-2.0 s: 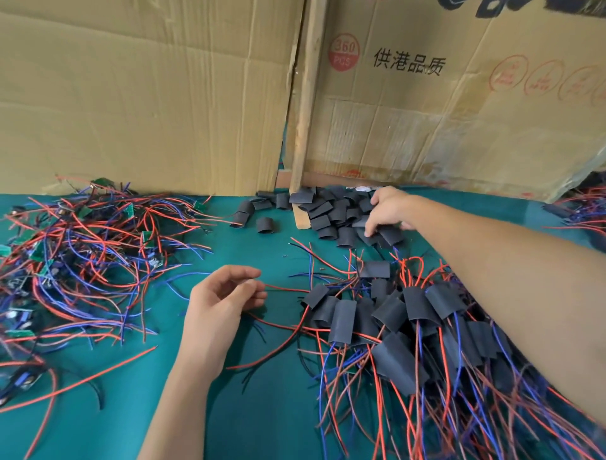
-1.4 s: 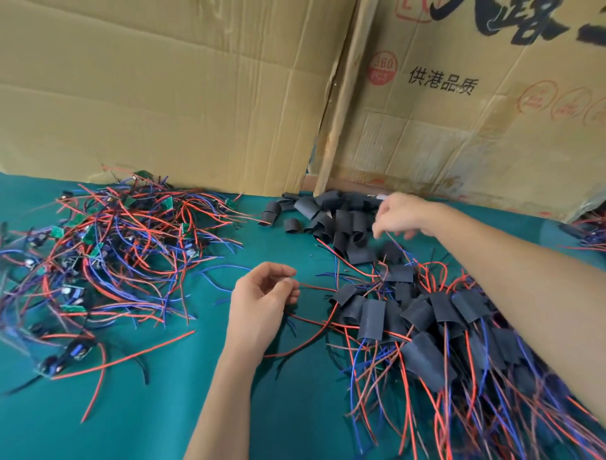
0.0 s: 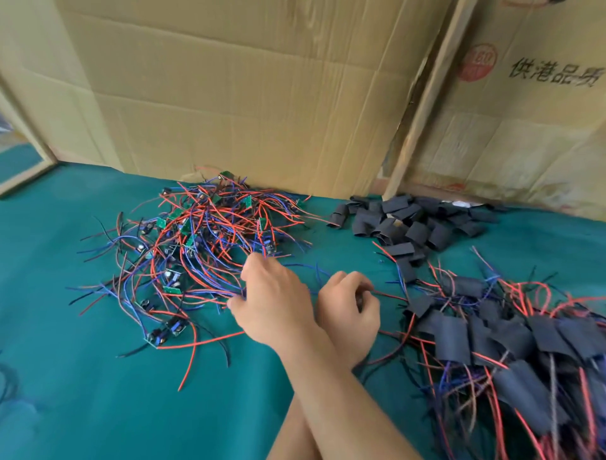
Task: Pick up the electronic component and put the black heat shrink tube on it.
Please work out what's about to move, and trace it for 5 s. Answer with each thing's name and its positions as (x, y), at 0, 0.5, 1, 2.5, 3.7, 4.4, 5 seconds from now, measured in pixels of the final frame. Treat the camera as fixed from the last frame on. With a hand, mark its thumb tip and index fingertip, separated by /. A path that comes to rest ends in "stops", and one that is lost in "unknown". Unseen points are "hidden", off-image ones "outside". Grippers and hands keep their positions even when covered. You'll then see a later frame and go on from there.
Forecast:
small circuit board with wires: (173, 278) (175, 281) (320, 243) (337, 290) (336, 297) (336, 293) (341, 280)
black heat shrink tube: hidden hidden hidden (370, 252) (358, 262) (416, 217) (362, 257)
right hand: (233, 298)/(250, 275) (248, 284)/(251, 286) (373, 216)/(377, 223) (350, 256)/(354, 241) (351, 277)/(348, 255) (410, 214)/(424, 215) (352, 265)/(364, 245)

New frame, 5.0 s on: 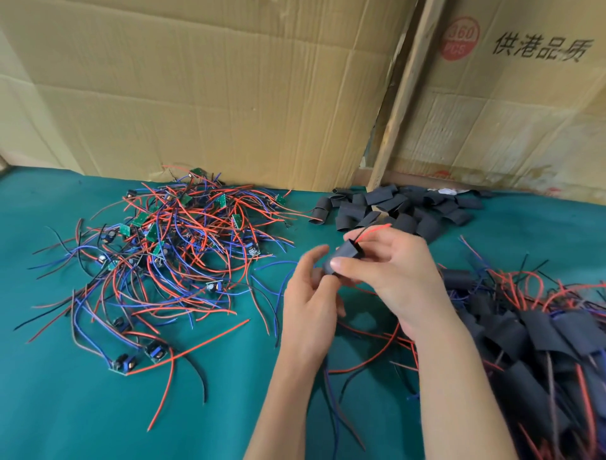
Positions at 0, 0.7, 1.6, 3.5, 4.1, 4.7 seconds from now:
small circuit board with wires: (322, 283) (347, 261) (351, 267) hidden hidden hidden
small circuit board with wires: (214, 286) (214, 286) (214, 286) (284, 183) (310, 289) (310, 293)
black heat shrink tube: (344, 256) (373, 239) (367, 245) hidden hidden hidden
left hand: (337, 279)/(344, 255) (342, 272)/(347, 268) (356, 284)/(343, 266) (322, 280)/(334, 269) (316, 264)/(328, 258) (319, 257)/(336, 248)
right hand: (333, 266)/(346, 242) (368, 238)/(374, 232) (373, 244)/(360, 225) (278, 173)/(278, 171) (381, 244)/(383, 226) (384, 232)/(385, 222)

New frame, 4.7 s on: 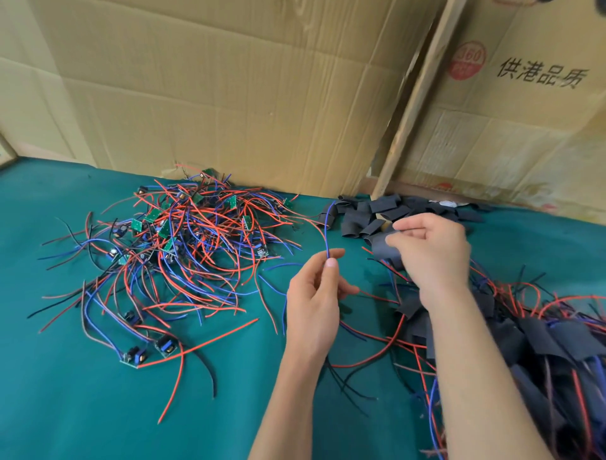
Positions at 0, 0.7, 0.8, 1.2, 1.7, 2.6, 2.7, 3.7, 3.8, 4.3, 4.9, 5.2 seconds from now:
black heat shrink tube: (385, 246) (365, 247) (394, 233) (411, 234) (405, 226) (435, 223) (434, 229) (398, 231) (399, 231) (397, 230) (363, 253) (348, 258)
left hand: (330, 259)/(347, 251) (328, 264)/(345, 250) (333, 268)/(351, 255) (338, 270)/(356, 261) (338, 273)/(357, 262) (331, 270)/(349, 263) (330, 270)/(348, 263) (330, 269)/(349, 260) (331, 270)/(347, 261) (329, 271)/(346, 261) (345, 272)/(342, 256) (327, 280)/(336, 256)
right hand: (392, 239)/(393, 229) (357, 243)/(362, 237) (402, 224)/(407, 226) (418, 225)/(417, 234) (416, 218)/(412, 217) (442, 215)/(447, 213) (439, 220)/(444, 221) (406, 218)/(408, 226) (406, 217)/(409, 224) (406, 219)/(409, 225) (359, 245)/(391, 228) (347, 257)/(353, 245)

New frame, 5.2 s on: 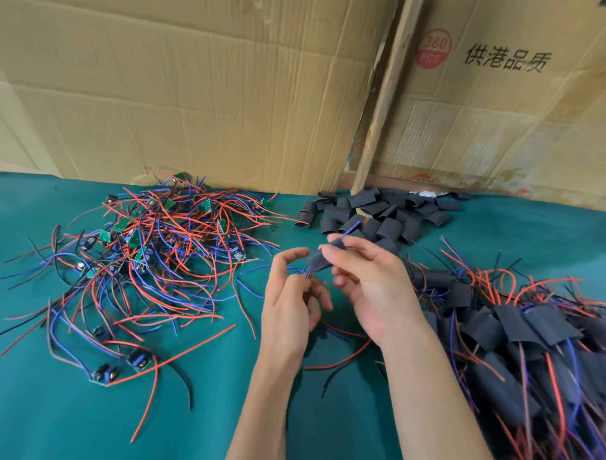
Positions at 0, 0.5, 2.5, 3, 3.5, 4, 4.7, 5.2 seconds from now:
small circuit board with wires: (303, 296) (330, 289) hidden hidden hidden hidden hidden hidden
small circuit board with wires: (239, 254) (239, 254) (239, 254) (239, 254) (293, 227) (300, 296) (300, 300) (302, 303)
black heat shrink tube: (324, 256) (361, 238) hidden hidden hidden hidden hidden hidden
black heat shrink tube: hidden hidden hidden hidden hidden hidden (379, 272) (336, 264)
left hand: (303, 281)/(312, 255) (327, 279)/(328, 261) unknown
right hand: (322, 256)/(328, 243) (360, 232)/(378, 229) (249, 305)/(245, 297) unknown

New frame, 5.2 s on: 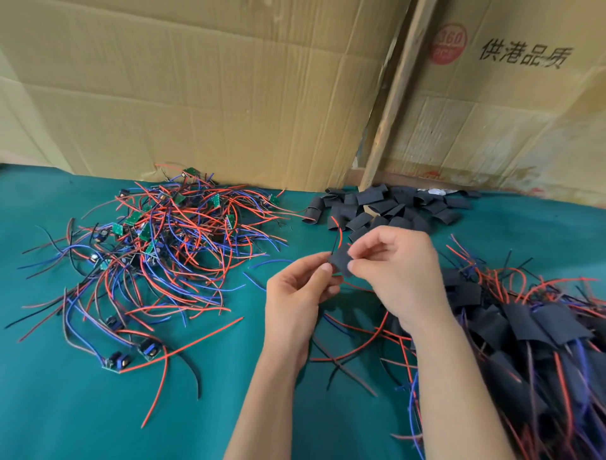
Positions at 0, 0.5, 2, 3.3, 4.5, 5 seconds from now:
small circuit board with wires: (308, 299) (301, 298) (310, 296) (311, 292) (307, 291) (301, 282)
black heat shrink tube: (343, 260) (328, 272) (408, 220) (413, 230) (406, 240) (357, 250)
left hand: (327, 269)/(334, 259) (320, 268)/(329, 256) (341, 283)/(355, 279) (342, 286)/(358, 277) (332, 285)/(351, 276) (322, 267)/(328, 257)
right hand: (352, 268)/(349, 257) (323, 277)/(332, 263) (411, 211)/(414, 213) (413, 215)/(419, 217) (407, 226)/(410, 214) (351, 242)/(368, 219)

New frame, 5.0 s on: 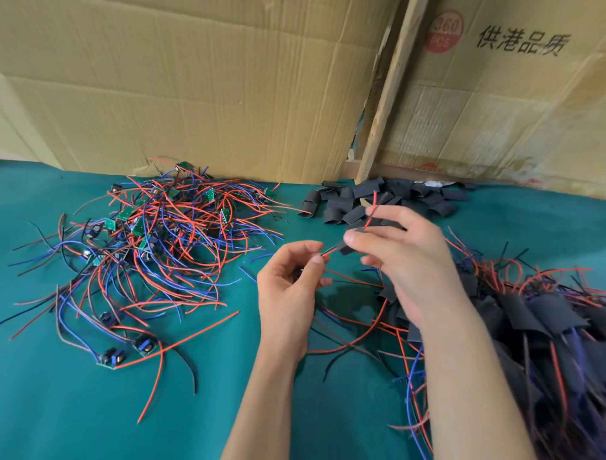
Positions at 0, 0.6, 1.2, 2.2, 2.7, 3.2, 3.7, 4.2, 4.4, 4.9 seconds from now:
small circuit board with wires: (297, 276) (316, 280) (329, 258) (393, 232) hidden hidden hidden hidden hidden hidden
small circuit board with wires: (112, 357) (112, 357) (112, 357) (112, 357) (112, 357) (141, 343) (269, 253) (300, 287) (305, 282) (301, 295)
black heat shrink tube: (353, 242) (327, 266) (343, 245) (395, 226) hidden hidden hidden hidden hidden hidden
left hand: (318, 259)/(323, 249) (323, 300)/(324, 241) (328, 267)/(326, 257) (327, 255)/(329, 258) unknown
right hand: (346, 234)/(364, 211) (326, 266)/(329, 239) (341, 245)/(346, 227) (390, 216)/(385, 209) unknown

